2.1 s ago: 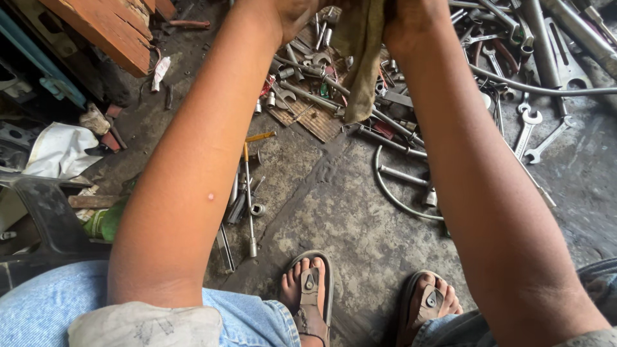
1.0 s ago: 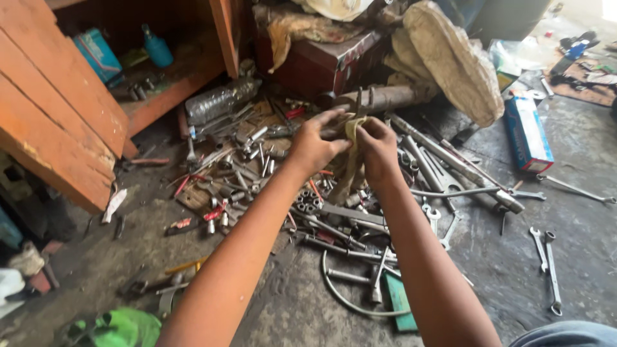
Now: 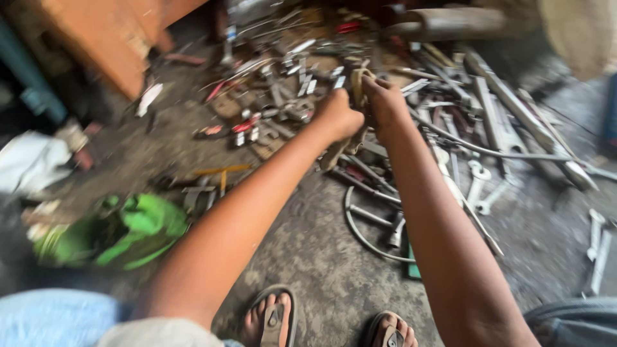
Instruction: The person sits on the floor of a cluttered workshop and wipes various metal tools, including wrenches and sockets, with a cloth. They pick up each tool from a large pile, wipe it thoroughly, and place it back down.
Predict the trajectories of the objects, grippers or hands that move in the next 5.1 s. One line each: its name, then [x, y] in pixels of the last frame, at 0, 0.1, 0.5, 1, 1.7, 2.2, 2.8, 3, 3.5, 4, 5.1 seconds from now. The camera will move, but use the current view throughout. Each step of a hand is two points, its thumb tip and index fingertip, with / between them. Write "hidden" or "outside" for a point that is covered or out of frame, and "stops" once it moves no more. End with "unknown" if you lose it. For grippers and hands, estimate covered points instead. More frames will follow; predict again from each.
dirty olive cloth rag: [353, 111] [346, 108] [373, 84] [366, 88] [385, 96] [384, 95] [393, 118] [397, 115] [396, 108] [412, 101] [405, 94]
dark metal ring wrench: hidden hidden hidden hidden hidden hidden [397, 79] [405, 83] [397, 54] [402, 60] [394, 63]
left hand: [358, 115]/[349, 104] [352, 121]/[342, 109] [357, 116]/[358, 106] [361, 111]/[360, 102] [376, 134]/[373, 111] [371, 133]/[371, 113] [396, 100]/[391, 85] [391, 106]/[396, 92] [373, 59]/[385, 42] [394, 76]/[397, 60] [387, 78]/[395, 69]
right hand: [365, 77]/[359, 79] [354, 83]/[349, 86] [376, 82]/[368, 96] [384, 85]/[371, 88] [393, 93]/[378, 100] [393, 92]/[374, 98] [432, 86]/[407, 77] [441, 81]/[416, 74] [437, 59]/[422, 54] [441, 48]/[427, 52] [432, 40]/[418, 49]

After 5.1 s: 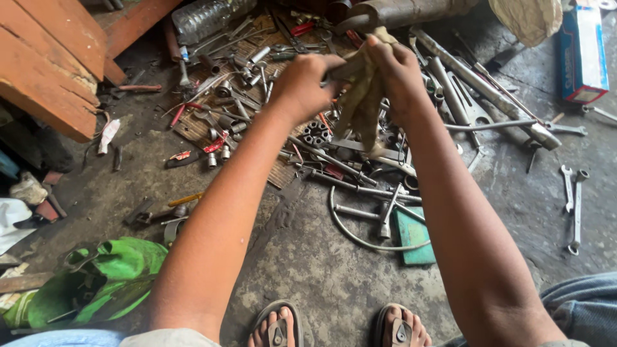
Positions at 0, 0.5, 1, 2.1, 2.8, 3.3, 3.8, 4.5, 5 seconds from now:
dirty olive cloth rag: [364, 94] [361, 87] [378, 89] [370, 91] [382, 81] [387, 68] [391, 47] [396, 63] [388, 80]
dark metal ring wrench: [347, 67] [351, 56] [363, 56] [354, 54] [375, 47] hidden hidden [387, 21] [373, 31]
left hand: [343, 83]/[349, 73] [336, 76]/[341, 66] [357, 75]/[355, 66] [351, 34]/[347, 72] [370, 38]/[368, 80] [376, 42]/[373, 68] [375, 9]/[380, 51] [366, 18]/[376, 62] [351, 19]/[370, 51]
right hand: [379, 40]/[367, 50] [390, 36]/[377, 43] [410, 28]/[385, 36] [399, 29]/[386, 39] [406, 31]/[395, 43] [403, 39]/[396, 43] [412, 9]/[406, 4] [426, 24]/[407, 8] [416, 22]/[389, 11]

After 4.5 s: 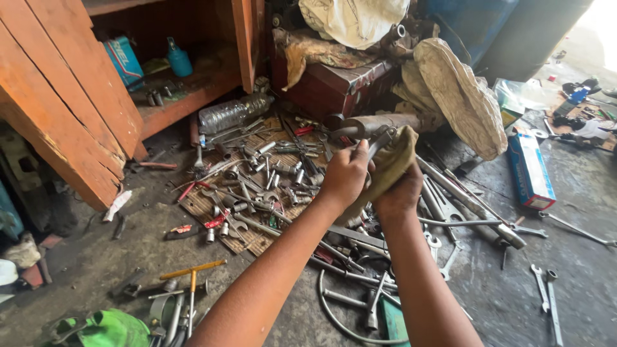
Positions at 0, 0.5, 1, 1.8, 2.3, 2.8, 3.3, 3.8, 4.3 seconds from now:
dirty olive cloth rag: [386, 172] [379, 183] [362, 190] [384, 189] [381, 172] [386, 164] [398, 175] [377, 173] [364, 167]
dark metal ring wrench: [378, 143] [368, 148] [358, 138] [385, 136] [393, 118] [388, 115] [390, 135] [369, 151] [349, 155]
left hand: [363, 140]/[370, 169] [352, 139]/[365, 161] [325, 121]/[359, 145] [360, 125]/[381, 131] [356, 130]/[375, 143] [366, 125]/[373, 154] [366, 134]/[375, 165] [357, 147]/[365, 168] [338, 152]/[346, 168]
right hand: [407, 147]/[392, 135] [399, 145]/[379, 136] [363, 147]/[354, 148] [386, 134]/[377, 139] [389, 133]/[378, 131] [397, 128]/[401, 119] [413, 125]/[406, 129] [390, 132]/[380, 140] [367, 148]/[368, 139]

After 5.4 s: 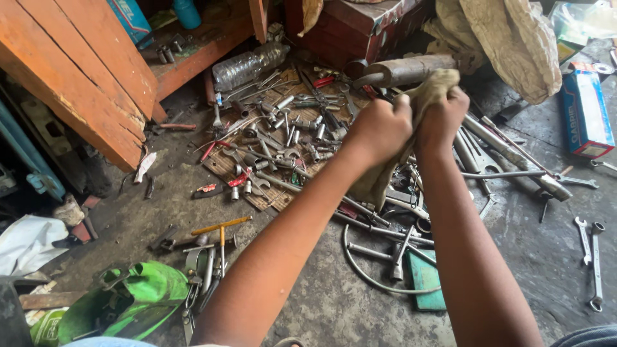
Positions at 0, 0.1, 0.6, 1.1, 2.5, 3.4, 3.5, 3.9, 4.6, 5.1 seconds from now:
dirty olive cloth rag: [416, 116] [418, 109] [365, 177] [386, 107] [371, 147] [390, 130] [392, 133] [387, 161] [417, 112] [365, 171]
dark metal ring wrench: [398, 102] [401, 103] [380, 103] [360, 103] [387, 76] [379, 108] [382, 108] [390, 108] [403, 108] hidden
left hand: [404, 98]/[399, 128] [392, 91]/[394, 119] [410, 116]/[398, 110] [348, 81]/[356, 93] [398, 70]/[389, 78] [363, 87]/[368, 104] [370, 88]/[374, 105] [400, 118]/[393, 118] [387, 96]/[389, 118] [361, 131]/[353, 138]
right hand: [440, 78]/[427, 88] [450, 77]/[434, 82] [388, 103]/[382, 111] [405, 93]/[400, 84] [407, 84]/[397, 99] [423, 84]/[417, 90] [426, 84]/[421, 89] [400, 109]/[395, 113] [439, 90]/[425, 95] [375, 139]/[379, 146]

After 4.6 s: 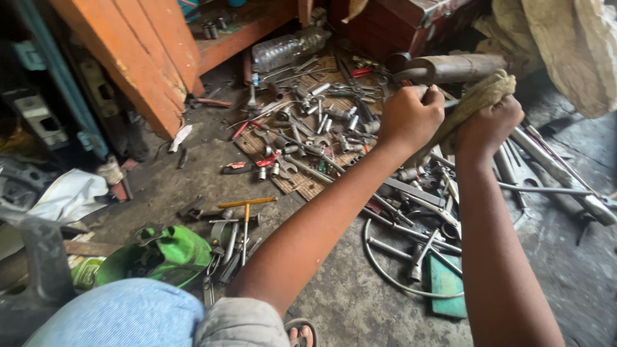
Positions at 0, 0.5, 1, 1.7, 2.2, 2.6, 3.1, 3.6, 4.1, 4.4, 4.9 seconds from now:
dirty olive cloth rag: [465, 108] [397, 166] [363, 205] [363, 178] [363, 178] [363, 178] [363, 178] [363, 178] [370, 155] [372, 157] [378, 154]
dark metal ring wrench: [449, 103] hidden hidden hidden hidden hidden hidden hidden [360, 141] [367, 134] [380, 120]
green-handled screwdriver: hidden hidden hidden hidden hidden hidden [460, 111] [604, 217] hidden hidden hidden
left hand: [435, 89]/[433, 112] [398, 124]/[389, 131] [370, 172]/[357, 167] [352, 184]/[351, 174] [346, 189]/[343, 182] [342, 194]/[342, 186] [341, 193]/[341, 183] [343, 183]/[342, 172] [361, 152]/[353, 145] [376, 136]/[369, 125] [362, 137]/[360, 131]
right hand: [491, 88]/[475, 92] [411, 134]/[414, 142] [374, 185]/[380, 190] [421, 110]/[419, 105] [407, 131]/[398, 126] [406, 129]/[407, 125] [448, 120]/[454, 113] [517, 146]/[524, 135] [428, 162]/[420, 148] [375, 148]/[379, 130] [389, 139]/[384, 134]

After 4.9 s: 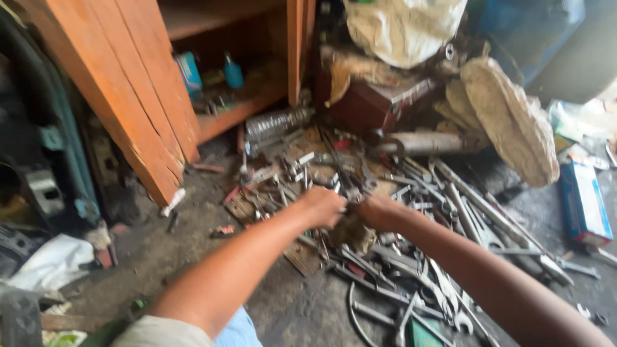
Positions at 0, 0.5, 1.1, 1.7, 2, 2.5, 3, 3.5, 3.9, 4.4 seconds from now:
dirty olive cloth rag: [351, 231] [355, 216] [359, 255] [385, 261] [402, 269] [380, 268] [376, 266] [376, 231] [378, 241] [370, 244]
dark metal ring wrench: [351, 200] [356, 174] [360, 215] [371, 224] [373, 234] [370, 234] [368, 222] [367, 211] [370, 209] [364, 209]
left hand: [335, 216]/[333, 210] [342, 183]/[345, 182] [355, 233]/[348, 220] [374, 233]/[365, 225] [365, 244]/[362, 236] [358, 241]/[356, 232] [363, 222]/[361, 220] [350, 216]/[352, 209] [353, 212]/[359, 208] [344, 206]/[350, 200]
right hand: [360, 218]/[355, 213] [368, 187]/[368, 186] [375, 213]/[377, 205] [382, 235]/[375, 228] [377, 248]/[375, 236] [375, 244]/[378, 239] [384, 207]/[383, 227] [391, 201]/[385, 195] [385, 199]/[385, 211] [379, 197]/[378, 211]

